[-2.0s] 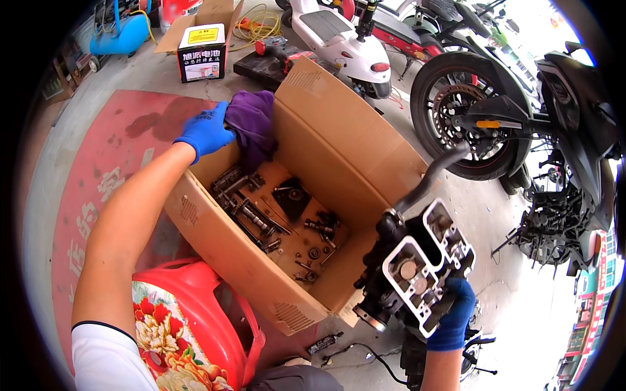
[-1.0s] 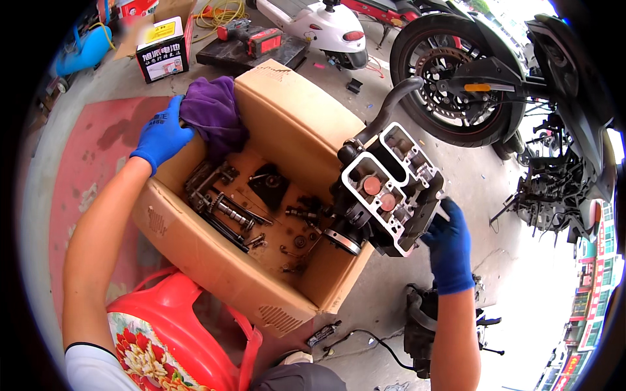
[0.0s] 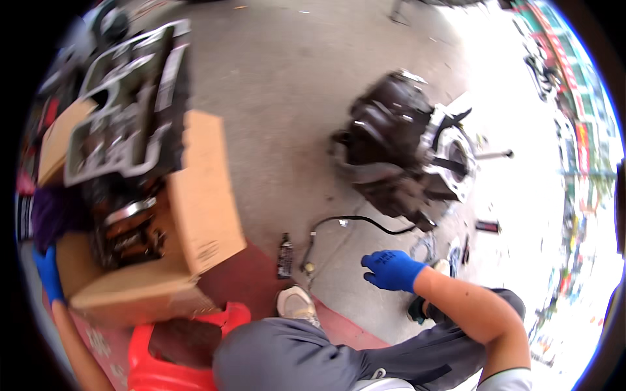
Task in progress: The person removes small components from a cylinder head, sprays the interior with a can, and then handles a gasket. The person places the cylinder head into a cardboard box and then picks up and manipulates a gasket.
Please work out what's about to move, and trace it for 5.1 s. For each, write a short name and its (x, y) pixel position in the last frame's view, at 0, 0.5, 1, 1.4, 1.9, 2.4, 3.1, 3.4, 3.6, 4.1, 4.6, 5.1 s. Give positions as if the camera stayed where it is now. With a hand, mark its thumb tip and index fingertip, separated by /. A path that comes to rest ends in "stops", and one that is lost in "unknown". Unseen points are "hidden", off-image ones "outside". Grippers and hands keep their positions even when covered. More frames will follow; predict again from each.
dark metal head gasket: hidden (436, 242) (442, 243) (487, 253) (490, 270) (479, 269) (474, 269) (479, 263) (485, 252) (487, 246) (485, 247) (484, 242)
right hand: (371, 278)/(371, 265) (462, 250)/(464, 249) (441, 245)/(451, 237) (485, 260)/(482, 260) (488, 265)/(482, 263) (480, 265)/(473, 265) (475, 270)/(467, 268) (478, 255)/(470, 260) (487, 264)/(474, 256) (482, 259)/(477, 262) (482, 259)/(474, 263) (486, 251)/(479, 250)

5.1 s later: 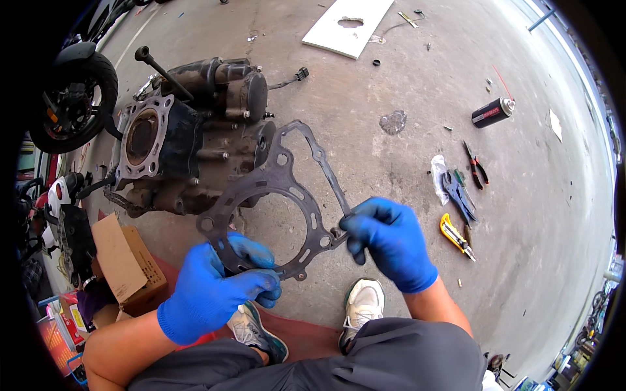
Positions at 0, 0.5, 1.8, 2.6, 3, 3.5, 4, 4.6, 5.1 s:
dark metal head gasket: (274, 207) (281, 215) (250, 271) (323, 273) (310, 287) (284, 292) (338, 264) (326, 283) (359, 273)
left hand: (265, 277)/(261, 260) (267, 281)/(267, 264) (225, 243)/(232, 245) (291, 236)/(301, 240) (286, 243)/(299, 247) (273, 252)/(288, 257) (309, 230)/(320, 235) (326, 256)/(327, 261) (270, 253)/(278, 254)
right hand: (371, 205)/(358, 208) (329, 219)/(321, 219) (348, 239)/(344, 247) (443, 221)/(440, 214) (355, 256)/(364, 258) (298, 262)/(312, 265) (405, 244)/(392, 238) (342, 256)/(338, 258) (397, 240)/(387, 249)

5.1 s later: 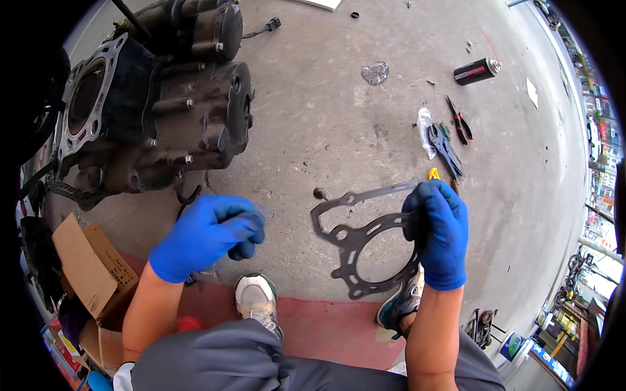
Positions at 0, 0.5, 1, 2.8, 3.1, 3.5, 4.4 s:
dark metal head gasket: (372, 239) (320, 264) (339, 242) (321, 223) (380, 192) (378, 185) (407, 143)
left hand: (252, 231)/(261, 230) (311, 232)/(312, 231) (269, 206)/(282, 220) (293, 211)/(296, 223) (260, 204)/(274, 238) (326, 234)/(331, 233) (340, 225)/(352, 227)
right hand: (416, 193)/(404, 206) (339, 215)/(335, 227) (378, 187)/(370, 201) (348, 199)/(342, 205) (412, 178)/(407, 178) (414, 177)/(407, 177) (435, 147)/(428, 148)

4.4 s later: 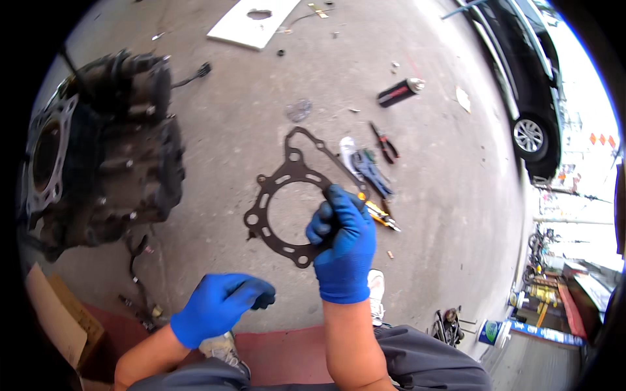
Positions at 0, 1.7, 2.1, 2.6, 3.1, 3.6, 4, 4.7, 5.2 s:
dark metal head gasket: (301, 198) (241, 245) (263, 239) (230, 263) (234, 288) (222, 293) (225, 295) (221, 299) (217, 299)
left hand: (255, 280)/(268, 278) (223, 271)/(231, 259) (209, 268)/(226, 256) (192, 254)/(226, 261) (221, 286)/(235, 284) (207, 302)/(219, 274) (210, 309)/(218, 273) (198, 307)/(210, 273) (193, 304)/(200, 268)
right hand: (327, 198)/(321, 199) (276, 219)/(269, 227) (301, 210)/(297, 220) (294, 211)/(276, 220) (250, 265)/(248, 261) (259, 261)/(253, 259) (250, 263)/(253, 265) (258, 260)/(253, 257) (261, 260)/(260, 269)

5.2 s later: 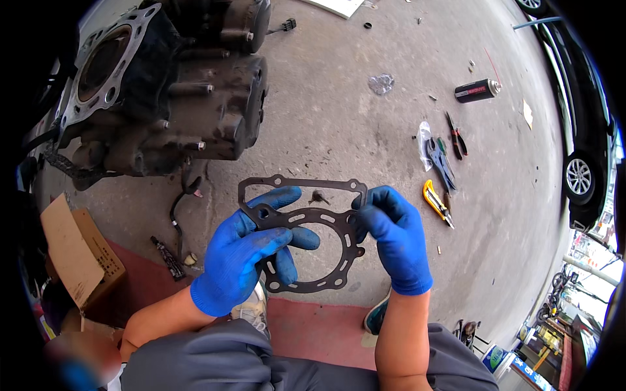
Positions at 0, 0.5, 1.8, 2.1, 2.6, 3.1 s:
dark metal head gasket: (304, 235) (301, 239) (295, 245) (292, 240) (296, 246) (306, 245)
left hand: (277, 233)/(292, 197) (273, 238)/(288, 198) (272, 252)/(282, 194) (278, 252)/(286, 187) (263, 221)/(283, 194) (287, 233)/(300, 230)
right hand: (369, 202)/(360, 213) (405, 183)/(392, 197) (353, 204)/(351, 189) (308, 230)/(307, 220) (423, 180)/(424, 154) (321, 229)/(319, 234)

